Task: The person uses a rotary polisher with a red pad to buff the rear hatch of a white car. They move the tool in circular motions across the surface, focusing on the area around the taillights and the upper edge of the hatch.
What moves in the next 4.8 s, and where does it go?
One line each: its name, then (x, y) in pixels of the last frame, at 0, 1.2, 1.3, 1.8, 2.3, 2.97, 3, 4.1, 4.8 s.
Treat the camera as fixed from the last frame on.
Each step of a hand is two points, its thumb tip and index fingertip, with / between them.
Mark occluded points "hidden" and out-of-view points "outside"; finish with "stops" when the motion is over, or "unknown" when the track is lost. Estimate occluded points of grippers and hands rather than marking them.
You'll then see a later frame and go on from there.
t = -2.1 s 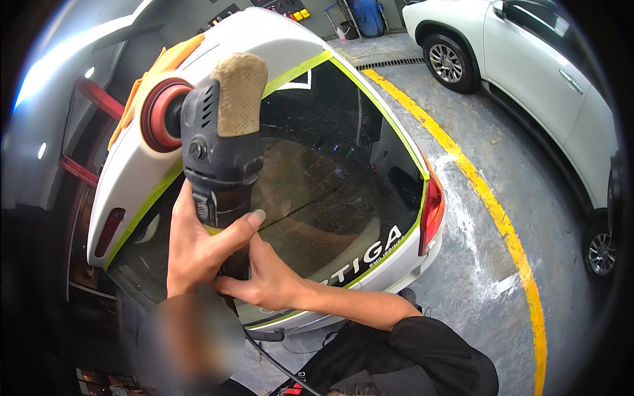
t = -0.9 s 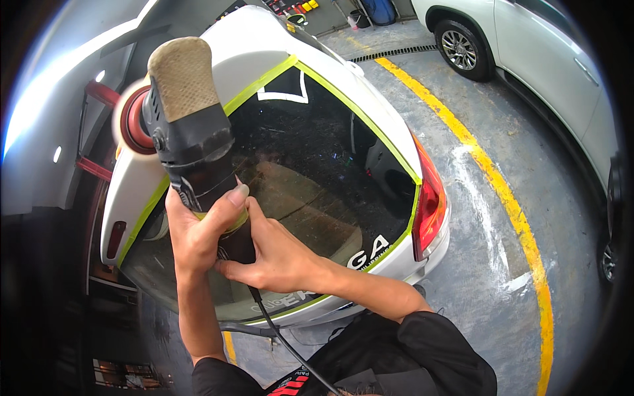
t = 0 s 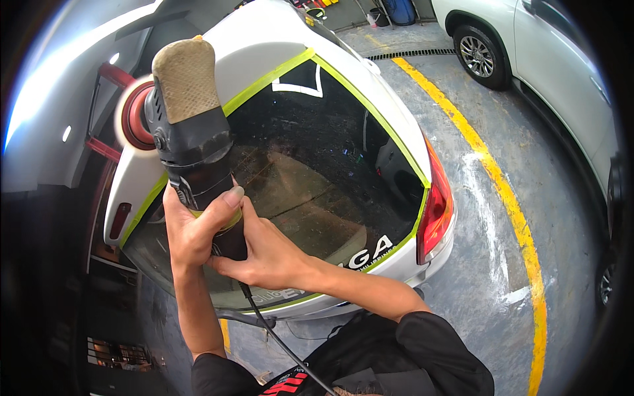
black rotary polisher with red pad: (196, 150) (178, 194) (160, 205) (204, 118) (105, 223) (147, 178) (141, 188) (171, 115) (103, 221)
left hand: (239, 192)/(225, 164) (198, 243)/(188, 198) (186, 247)/(178, 215) (237, 145)/(235, 106) (102, 225)/(120, 202) (157, 196)/(179, 163) (150, 205)/(172, 176) (189, 106)/(217, 96) (100, 217)/(120, 189)
right hand: (216, 260)/(233, 202) (198, 279)/(204, 228) (193, 285)/(201, 234) (233, 222)/(243, 200) (148, 284)/(167, 235) (189, 255)/(197, 239) (179, 263)/(188, 243) (209, 196)/(230, 198) (129, 281)/(148, 249)

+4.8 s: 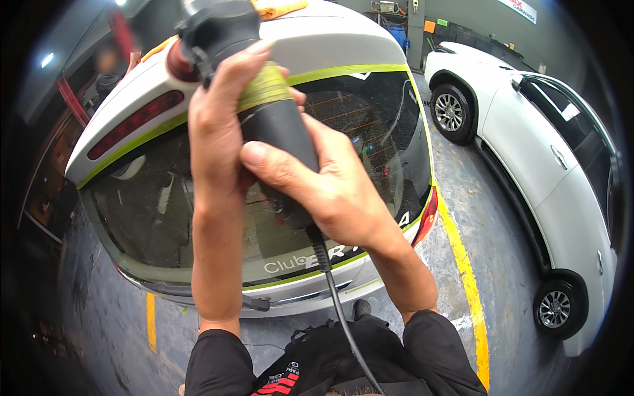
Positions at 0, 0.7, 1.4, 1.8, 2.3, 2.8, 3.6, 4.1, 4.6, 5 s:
black rotary polisher with red pad: (238, 59) (425, 51) (350, 41) (278, 62) (253, 87) (408, 90) (230, 135) (396, 89) (280, 121) (232, 129)
left hand: (253, 49)/(270, 51) (454, 65)/(445, 81) (391, 46)/(385, 56) (301, 54)/(314, 55) (284, 90)/(293, 79) (422, 117)/(401, 98) (259, 171)/(247, 138) (406, 123)/(388, 96) (301, 162)/(285, 125) (268, 166)/(255, 139)
right hand: (252, 152)/(257, 136) (465, 116)/(419, 121) (400, 118)/(349, 133) (310, 143)/(288, 143) (295, 189)/(296, 150) (395, 156)/(354, 152) (217, 228)/(225, 184) (371, 152)/(326, 152) (245, 213)/(250, 190) (222, 222)/(230, 172)

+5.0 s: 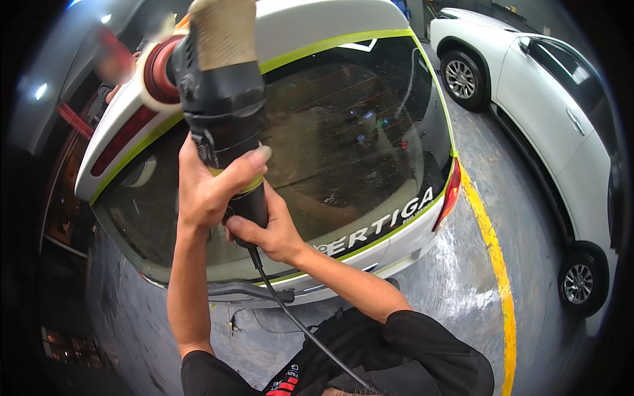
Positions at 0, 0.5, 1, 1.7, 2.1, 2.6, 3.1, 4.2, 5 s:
black rotary polisher with red pad: (224, 121) (428, 47) (299, 64) (433, 58) (426, 59) (342, 72) (420, 61) (432, 63) (343, 100)
left hand: (267, 155)/(251, 127) (436, 81)/(413, 65) (352, 106)/(330, 91) (439, 84)/(420, 70) (432, 90)/(410, 69) (380, 112)/(349, 69) (423, 88)/(395, 60) (433, 86)/(403, 68) (347, 134)/(322, 101)
right hand: (228, 221)/(233, 166) (414, 104)/(368, 104) (288, 177)/(289, 122) (427, 98)/(383, 92) (408, 104)/(354, 101) (301, 159)/(254, 151) (398, 99)/(343, 85) (416, 98)/(355, 86) (292, 180)/(264, 154)

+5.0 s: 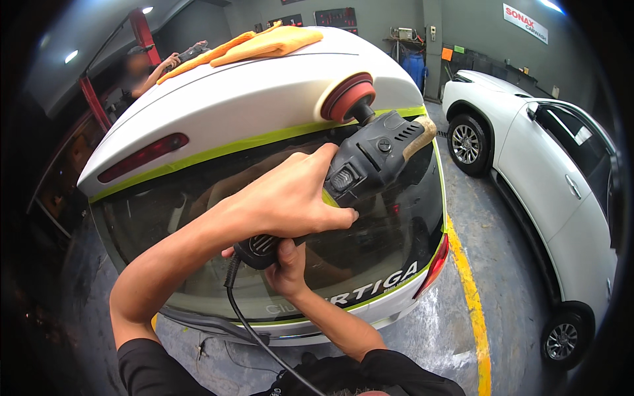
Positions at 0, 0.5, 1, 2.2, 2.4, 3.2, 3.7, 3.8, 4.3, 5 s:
black rotary polisher with red pad: (349, 178) (244, 206) (231, 207) (208, 217) (220, 213) (237, 215) (204, 224) (214, 223) (242, 209) (254, 207)
left hand: (346, 215)/(329, 176) (233, 246)/(229, 201) (208, 247)/(209, 203) (185, 255)/(183, 213) (194, 252)/(195, 207) (214, 250)/(216, 205) (182, 259)/(182, 217) (188, 257)/(188, 214) (214, 245)/(222, 201) (223, 241)/(230, 196)
right hand: (289, 244)/(266, 212) (188, 271)/(186, 234) (171, 260)/(179, 226) (156, 267)/(161, 238) (162, 263)/(170, 234) (179, 269)/(183, 248) (151, 279)/(152, 269) (156, 277)/(157, 263) (180, 263)/(182, 239) (189, 258)/(195, 233)

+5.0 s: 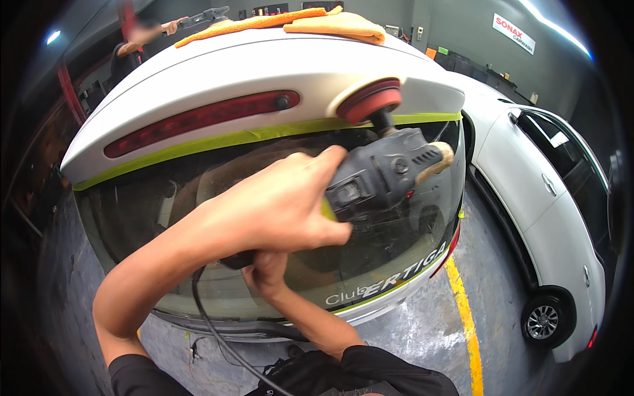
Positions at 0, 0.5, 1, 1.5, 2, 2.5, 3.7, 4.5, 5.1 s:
black rotary polisher with red pad: (355, 190) (311, 203) (301, 207) (354, 195) (376, 175) (305, 140) (308, 149) (121, 196) (277, 151)
left hand: (339, 228)/(329, 178) (300, 249)/(288, 196) (294, 249)/(282, 195) (341, 236)/(326, 183) (375, 229)/(351, 169) (343, 203)/(320, 147) (333, 203)/(328, 143) (127, 230)/(144, 184) (300, 202)/(306, 153)
right hand: (252, 255)/(246, 224) (217, 275)/(211, 250) (209, 281)/(204, 256) (272, 271)/(258, 230) (293, 265)/(290, 222) (258, 261)/(268, 214) (232, 222)/(243, 197) (135, 263)/(148, 224) (227, 224)/(231, 214)

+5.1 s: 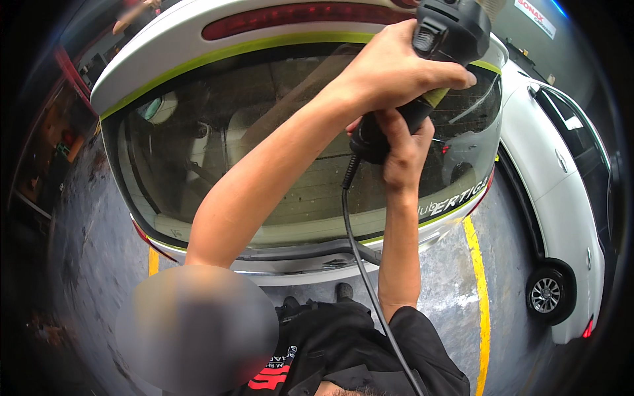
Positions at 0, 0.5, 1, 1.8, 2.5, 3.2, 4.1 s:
black rotary polisher with red pad: (444, 49) (342, 49) (169, 96) (476, 65) (285, 66) (382, 60) (330, 52)
left hand: (466, 84)/(449, 60) (373, 83)/(363, 58) (178, 106)/(209, 64) (506, 89)/(485, 69) (325, 85)/(320, 67) (421, 83)/(400, 65) (364, 65)/(364, 57)
right hand: (375, 104)/(368, 101) (286, 135)/(305, 108) (193, 166)/(218, 129) (481, 104)/(415, 73) (290, 131)/(272, 100) (383, 115)/(342, 102) (340, 119)/(313, 111)

